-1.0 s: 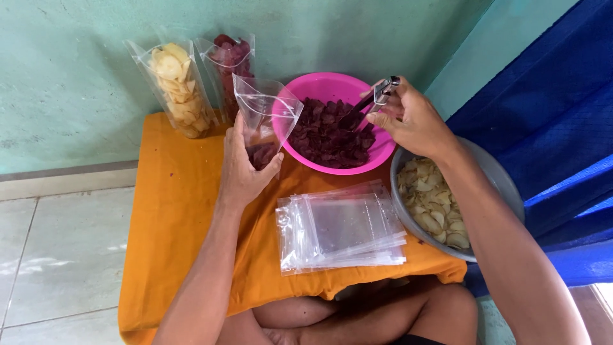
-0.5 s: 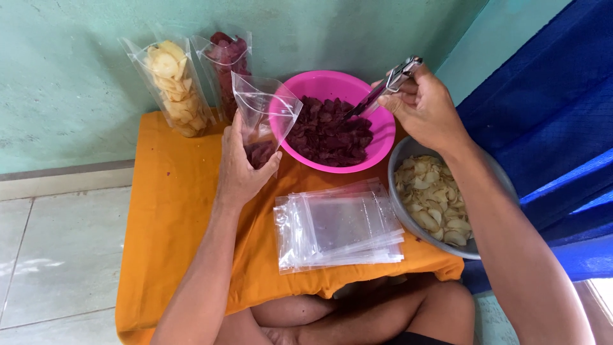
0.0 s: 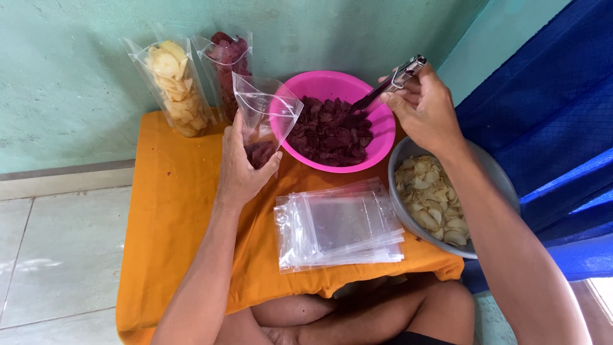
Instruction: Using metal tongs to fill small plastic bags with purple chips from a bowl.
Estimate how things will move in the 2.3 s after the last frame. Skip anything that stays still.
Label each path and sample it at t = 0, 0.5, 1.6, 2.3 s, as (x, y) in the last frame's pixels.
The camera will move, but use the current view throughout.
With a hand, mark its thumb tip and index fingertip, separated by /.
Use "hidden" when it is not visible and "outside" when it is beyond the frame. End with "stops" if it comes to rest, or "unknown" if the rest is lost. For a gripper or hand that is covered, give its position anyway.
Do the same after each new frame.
metal tongs: (385, 88) (391, 85) (301, 63) (269, 91)
right hand: (387, 99)/(396, 75) (388, 96)/(394, 78) (303, 73)/(315, 44) (270, 113)/(270, 88)

